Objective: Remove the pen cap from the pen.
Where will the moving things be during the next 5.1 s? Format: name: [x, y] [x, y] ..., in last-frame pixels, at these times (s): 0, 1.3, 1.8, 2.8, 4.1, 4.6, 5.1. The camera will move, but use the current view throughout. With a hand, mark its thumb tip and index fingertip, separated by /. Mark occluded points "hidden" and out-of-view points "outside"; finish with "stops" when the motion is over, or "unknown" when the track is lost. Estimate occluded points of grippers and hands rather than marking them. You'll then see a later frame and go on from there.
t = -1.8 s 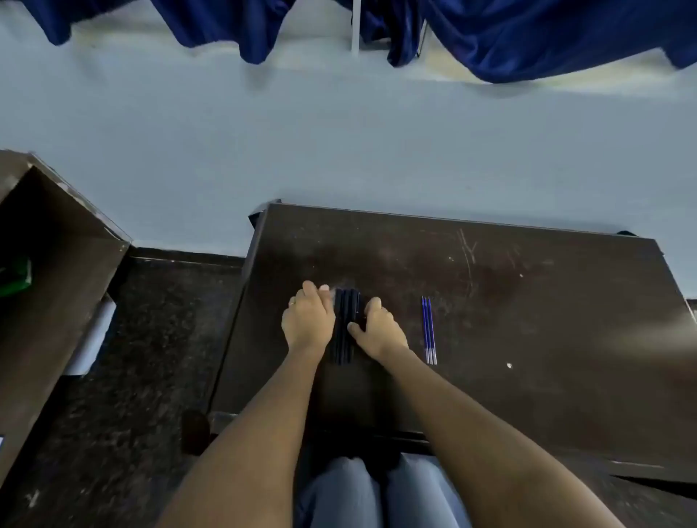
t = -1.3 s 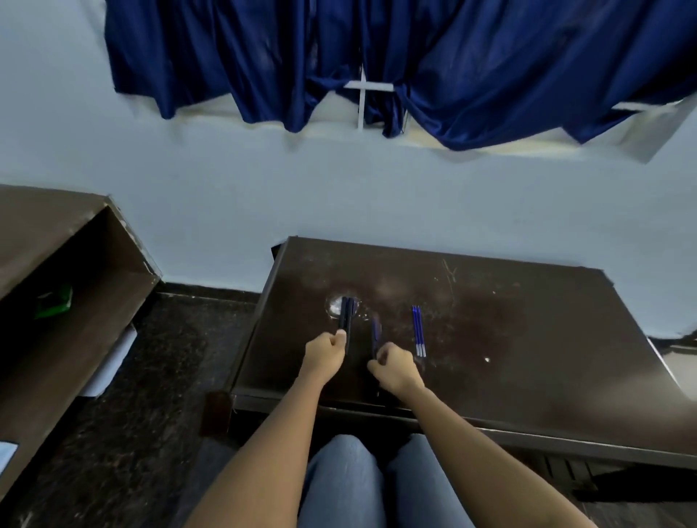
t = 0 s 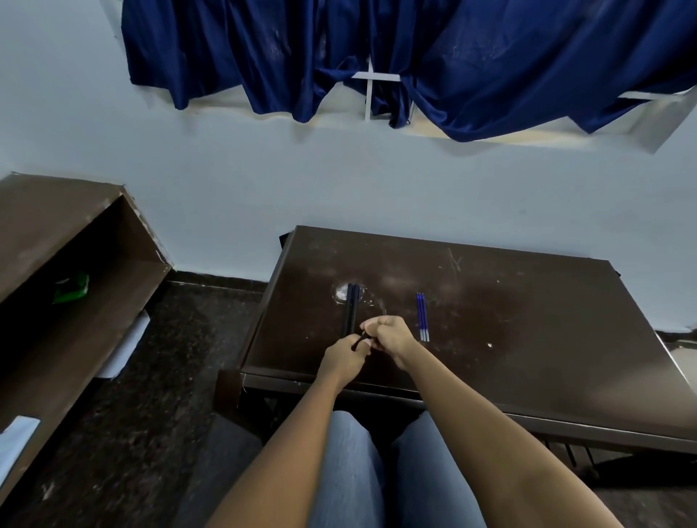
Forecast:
black pen barrel: [356, 344] [361, 343] [377, 350] [370, 401] [385, 398] [374, 395] [367, 378]
pen grip with blue tip: hidden [368, 326] [387, 332] [393, 352] [397, 371] [386, 366] [376, 352]
left hand: [368, 340]/[371, 354] [358, 344]/[368, 357] [379, 363]/[387, 372] [377, 383]/[381, 410] [384, 410]/[398, 415] [375, 400]/[388, 409] [370, 383]/[380, 391]
right hand: [370, 331]/[361, 330] [360, 333]/[364, 341] [374, 338]/[370, 342] [384, 359]/[370, 357] [392, 378]/[382, 372] [374, 375]/[371, 379] [379, 361]/[369, 354]

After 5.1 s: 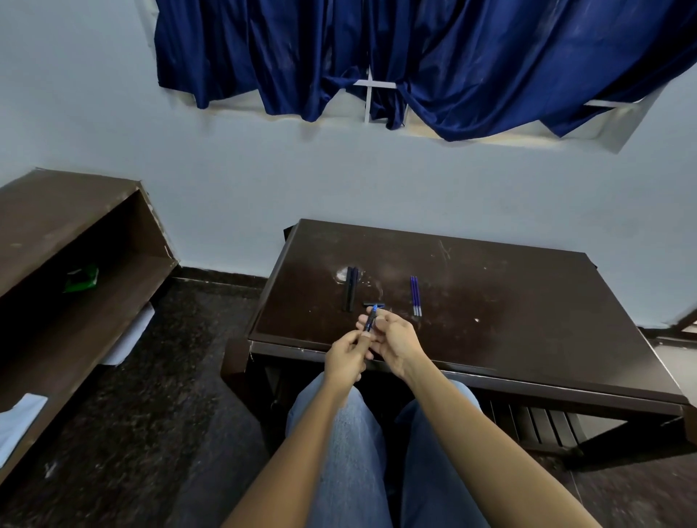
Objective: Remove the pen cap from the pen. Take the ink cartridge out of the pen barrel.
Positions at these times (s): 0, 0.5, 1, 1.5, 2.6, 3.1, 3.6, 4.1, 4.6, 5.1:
black pen barrel: [365, 332] [363, 326] [354, 317] [351, 312] [353, 299] [353, 299] [359, 294] [366, 289] [366, 285] [370, 285]
pen grip with blue tip: [374, 312] [375, 289] [380, 280] [370, 298] stops
blue ink cartridge: hidden [368, 308] [359, 296] [355, 291] [354, 260] [361, 260] [367, 260] stops
blue ink cartridge: [413, 297] [413, 297] [413, 297] [413, 297] [413, 297] [413, 297] [413, 291] [414, 261] [392, 262] [394, 263]
left hand: [368, 334]/[376, 343] [364, 323]/[369, 311] [354, 317]/[359, 305] [351, 311]/[356, 300] [354, 299]/[362, 289] [354, 299]/[361, 290] [359, 293]/[371, 292] [365, 290]/[377, 290] [366, 286]/[376, 286] [370, 286]/[378, 284]
right hand: [376, 320]/[366, 314] [373, 300]/[368, 292] [388, 285]/[381, 282] [378, 294]/[373, 294] [364, 259]/[359, 261] [370, 257]/[366, 253] [412, 297]/[418, 301] [410, 262]/[407, 265] [389, 263]/[384, 265] [391, 263]/[388, 264]

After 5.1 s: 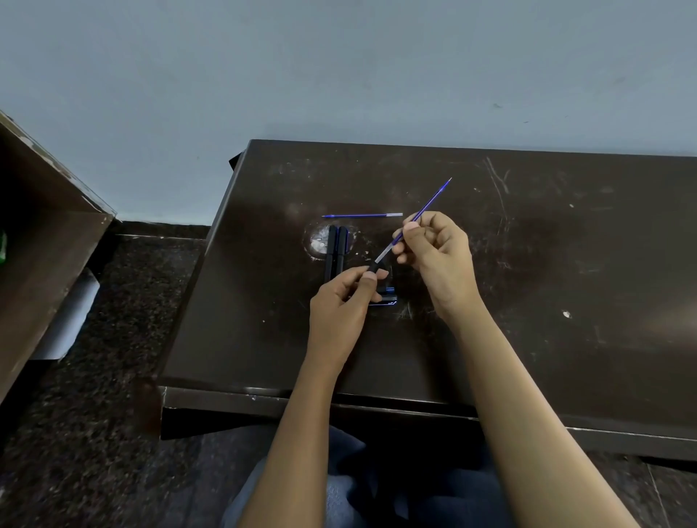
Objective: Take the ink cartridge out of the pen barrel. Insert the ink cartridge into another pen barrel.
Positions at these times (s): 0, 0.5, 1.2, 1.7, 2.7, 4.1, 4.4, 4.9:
black pen barrel: [369, 272] [341, 255] [345, 261] [343, 261] [365, 272] [368, 265] [369, 268] [359, 275]
pen grip with blue tip: [386, 291] [386, 291] [367, 291] [372, 289] [402, 227] [388, 228] stops
blue ink cartridge: [413, 221] [347, 228] [354, 235] [353, 234] [379, 249] hidden hidden hidden
left hand: [369, 273]/[385, 268] [341, 258]/[358, 255] [348, 258]/[355, 234] [343, 259]/[352, 238] [365, 267]/[378, 250] [367, 264]/[378, 268] [361, 261]/[377, 271] [376, 267]/[369, 265]
right hand: [408, 225]/[402, 227] [373, 279]/[366, 268] [374, 281]/[365, 278] [384, 283]/[372, 275] [395, 233]/[388, 235] [379, 238]/[384, 242] [379, 241]/[381, 244] [378, 239]/[377, 243]

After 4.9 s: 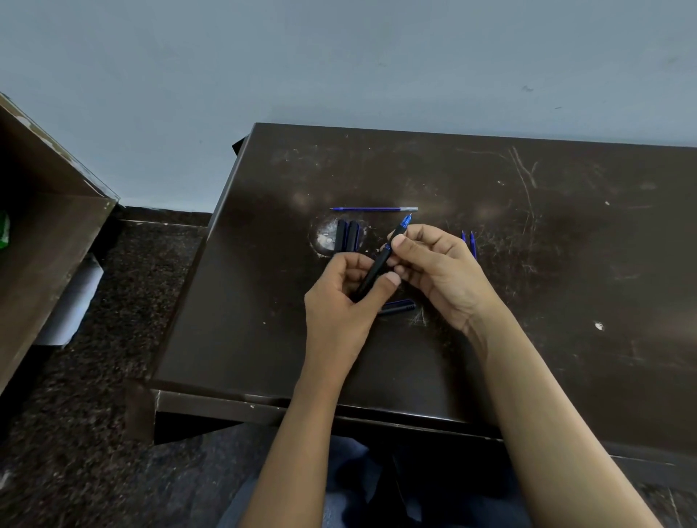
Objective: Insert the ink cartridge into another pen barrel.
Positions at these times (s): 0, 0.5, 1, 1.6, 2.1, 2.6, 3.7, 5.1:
black pen barrel: [369, 278] [378, 271] [376, 268] [375, 265] [359, 258] [371, 262] [380, 273] [408, 286]
black pen cap with blue clip: [397, 307] [397, 307] [397, 307] [397, 307] [397, 307] [451, 236] [406, 251] [414, 239]
pen grip with blue tip: [401, 229] [399, 228] [400, 230] [400, 231] [381, 224] [403, 245] hidden hidden
left hand: [389, 270]/[381, 267] [368, 260]/[388, 271] [378, 267]/[379, 263] [375, 265]/[386, 265] [358, 258]/[362, 250] [362, 264]/[364, 246] [373, 274]/[375, 268] [428, 319]/[409, 260]
right hand: [392, 238]/[391, 242] [390, 240]/[393, 245] [388, 244]/[391, 247] [396, 240]/[384, 226] [382, 296]/[379, 260] [447, 243]/[440, 221] [394, 262]/[388, 227] [409, 254]/[414, 234]

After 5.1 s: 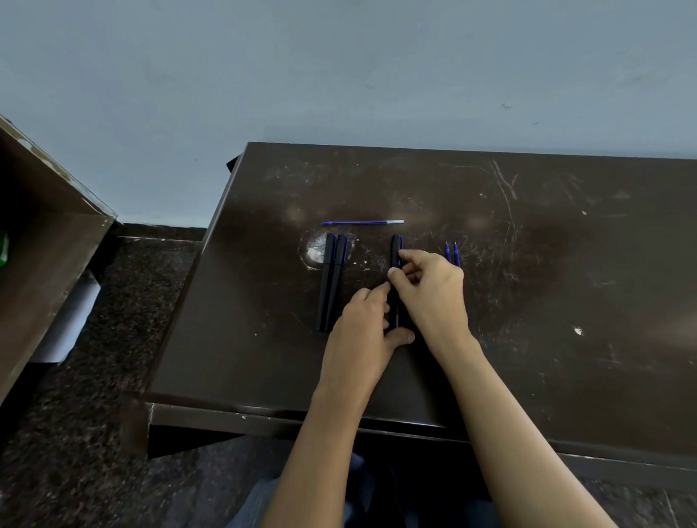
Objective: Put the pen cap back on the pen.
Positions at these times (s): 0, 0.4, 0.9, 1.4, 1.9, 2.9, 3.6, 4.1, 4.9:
black pen barrel: [332, 297] [332, 297] [336, 288] [372, 276] [365, 277] [325, 268] [331, 269] [341, 272] [361, 275]
black pen cap with blue clip: [341, 249] [341, 249] [339, 250] [407, 236] [383, 248] [400, 241] [360, 308] stops
pen grip with blue tip: hidden hidden hidden hidden hidden [341, 251] [347, 253] [362, 252] [382, 254]
left hand: [414, 327]/[395, 271] [343, 284]/[332, 274] [342, 296]/[327, 285] [356, 286]/[361, 278] [369, 276]/[376, 278] [333, 260]/[349, 294] [340, 266]/[353, 263] [356, 264]/[361, 256] [376, 272]/[386, 272]
right hand: [395, 265]/[400, 246] [400, 256]/[400, 247] [398, 258]/[395, 255] [394, 245]/[401, 242] [371, 261]/[362, 254] [404, 244]/[405, 235] [364, 293]/[350, 284] [358, 254]/[352, 259] [373, 251]/[364, 261]

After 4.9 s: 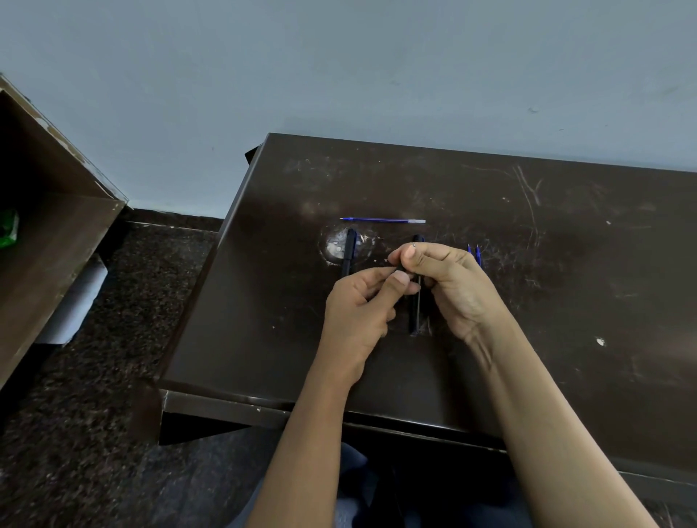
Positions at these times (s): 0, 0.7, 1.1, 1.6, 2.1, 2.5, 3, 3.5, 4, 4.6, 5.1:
black pen barrel: [397, 273] [392, 271] [398, 271] [384, 267] [399, 261] [389, 267] [384, 263] [382, 265] [382, 268] [379, 272] [351, 265]
pen grip with blue tip: [409, 253] [405, 249] [410, 242] [409, 242] [416, 230] [410, 237] [401, 237] [399, 239] [400, 239] [422, 222] [378, 270]
blue ink cartridge: hidden hidden hidden hidden hidden hidden hidden hidden hidden [396, 253] [366, 232]
left hand: [402, 271]/[413, 272] [386, 270]/[395, 286] [395, 262]/[408, 291] [383, 273]/[381, 256] [396, 264]/[417, 286] [393, 264]/[407, 271] [385, 265]/[402, 277] [380, 264]/[390, 263] [383, 266]/[392, 253] [376, 266]/[393, 260] [347, 259]/[363, 248]
right hand: [402, 249]/[390, 259] [393, 249]/[383, 253] [400, 244]/[388, 247] [397, 243]/[394, 242] [407, 233]/[396, 233] [396, 241]/[390, 223] [399, 241]/[392, 224] [390, 248]/[389, 232] [395, 245]/[391, 225] [419, 231]/[418, 211] [392, 274]/[373, 257]

